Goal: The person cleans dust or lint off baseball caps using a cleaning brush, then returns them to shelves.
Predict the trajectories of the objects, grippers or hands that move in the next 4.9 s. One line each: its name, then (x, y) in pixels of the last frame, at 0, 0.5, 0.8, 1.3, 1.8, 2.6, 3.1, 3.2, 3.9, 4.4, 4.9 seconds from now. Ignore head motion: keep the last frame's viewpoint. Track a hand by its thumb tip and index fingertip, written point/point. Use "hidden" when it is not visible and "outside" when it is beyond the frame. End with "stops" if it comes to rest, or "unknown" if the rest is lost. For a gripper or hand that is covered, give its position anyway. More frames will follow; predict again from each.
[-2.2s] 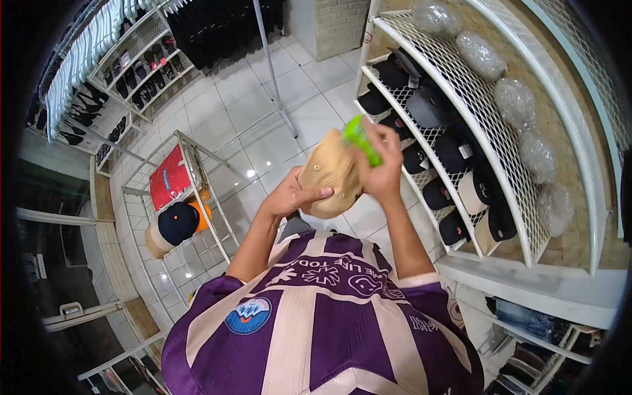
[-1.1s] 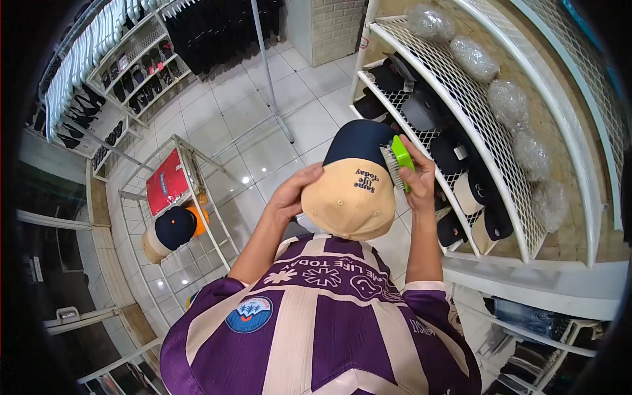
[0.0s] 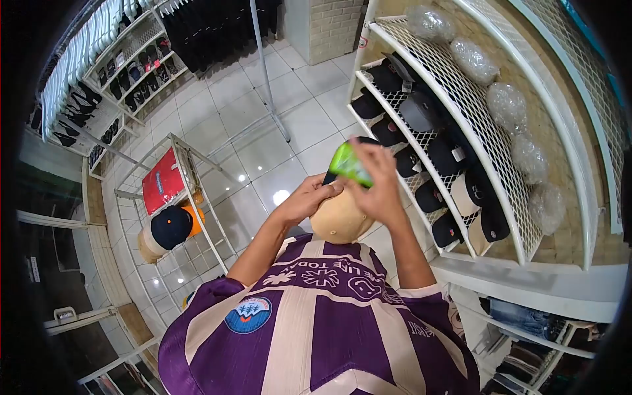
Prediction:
tan cap with navy brim: (343, 197) (348, 187) (342, 174) (338, 169) (341, 181) (329, 168) (272, 178) (258, 184) (199, 241) (203, 249) (216, 259)
green cleaning brush: (352, 165) (389, 147) (383, 174) (372, 175) (366, 164) (374, 148) (286, 106) (258, 128) (161, 214) (197, 178) (185, 223)
left hand: (338, 187)/(343, 190) (337, 171)/(345, 180) (320, 155)/(333, 166) (317, 154)/(333, 160) (329, 166)/(340, 178) (304, 150)/(324, 158) (250, 164)/(267, 168) (237, 171)/(256, 174) (174, 221)/(188, 213) (186, 239)/(201, 239) (196, 237)/(210, 236)
right hand: (346, 176)/(351, 140) (377, 154)/(393, 128) (374, 179)/(389, 152) (364, 183)/(378, 151) (352, 175)/(365, 143) (363, 153)/(380, 128) (274, 119)/(285, 78) (257, 140)/(256, 97) (172, 218)/(142, 190) (193, 187)/(190, 154) (188, 231)/(173, 203)

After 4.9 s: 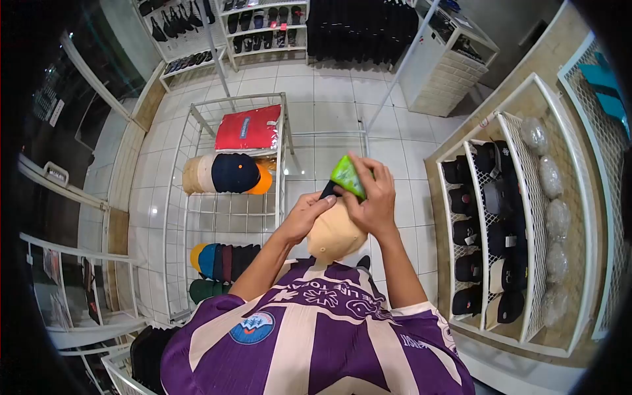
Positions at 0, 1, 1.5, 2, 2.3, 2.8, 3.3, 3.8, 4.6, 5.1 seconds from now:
tan cap with navy brim: (336, 226) (354, 202) (361, 211) (342, 212) (339, 210) (346, 210) (340, 213) (339, 211) (335, 204) (337, 198)
green cleaning brush: (349, 178) (397, 176) (352, 175) (353, 169) (357, 170) (346, 177) (342, 180) (337, 180) (364, 172) (378, 170)
left hand: (331, 196)/(341, 203) (335, 202)/(335, 190) (338, 211)/(341, 199) (327, 211)/(332, 187) (326, 209)/(329, 193) (334, 193)/(335, 191) (326, 192)/(326, 190) (325, 192)/(326, 190) (323, 189)/(322, 187) (317, 185)/(313, 184)
right hand: (342, 186)/(353, 154) (383, 187)/(388, 161) (343, 180)/(366, 157) (346, 173)/(362, 150) (351, 176)/(366, 153) (345, 189)/(349, 161) (338, 193)/(343, 169) (333, 193)/(339, 168) (353, 180)/(367, 156) (371, 175)/(386, 155)

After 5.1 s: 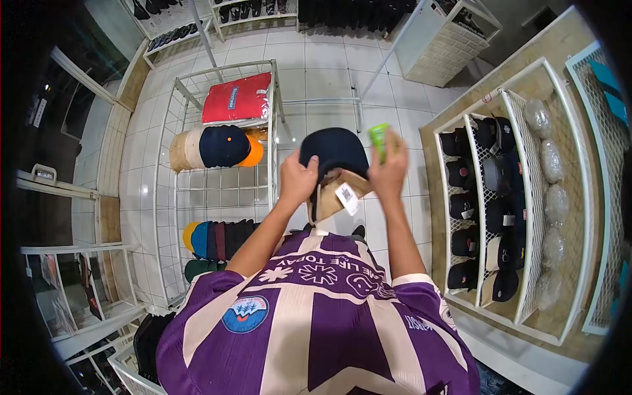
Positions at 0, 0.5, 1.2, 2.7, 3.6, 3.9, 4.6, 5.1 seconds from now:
tan cap with navy brim: (336, 172) (354, 168) (365, 195) (551, 234) (520, 268) (518, 299) (515, 303) (513, 296)
green cleaning brush: (380, 142) (408, 150) (379, 158) (595, 221) hidden hidden hidden hidden
left hand: (314, 158)/(309, 156) (323, 159)/(325, 153) (355, 167)/(347, 167) (536, 203)/(526, 202) (489, 245)/(478, 249) (465, 273)/(460, 267) (476, 293)/(485, 290) (479, 295)/(487, 293)
right hand: (373, 148)/(389, 127) (387, 158)/(400, 135) (378, 166)/(396, 135) (594, 222)/(601, 220) (462, 275)/(463, 274) (467, 307)/(476, 309) (483, 309)/(498, 305) (496, 299)/(506, 297)

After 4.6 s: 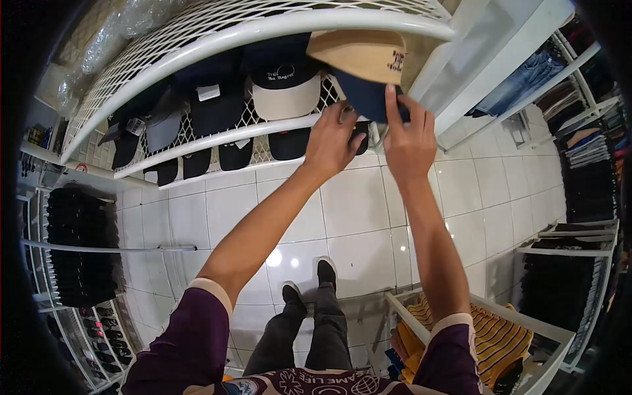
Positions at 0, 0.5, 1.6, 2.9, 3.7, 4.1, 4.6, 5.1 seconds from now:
tan cap with navy brim: (363, 69) (360, 53) (352, 41) (152, 122) hidden hidden hidden hidden
navy cap with orange brim: outside outside outside outside outside outside (122, 377) (54, 282)
left hand: (361, 135)/(354, 114) (369, 117)/(367, 98) (350, 115)/(361, 98) (189, 356)/(196, 354) outside outside outside/(127, 382) unknown
right hand: (399, 122)/(390, 88) (380, 77)/(377, 53) (386, 62)/(372, 39) (192, 345)/(180, 338) outside outside/(193, 385) (97, 359)/(104, 356) unknown

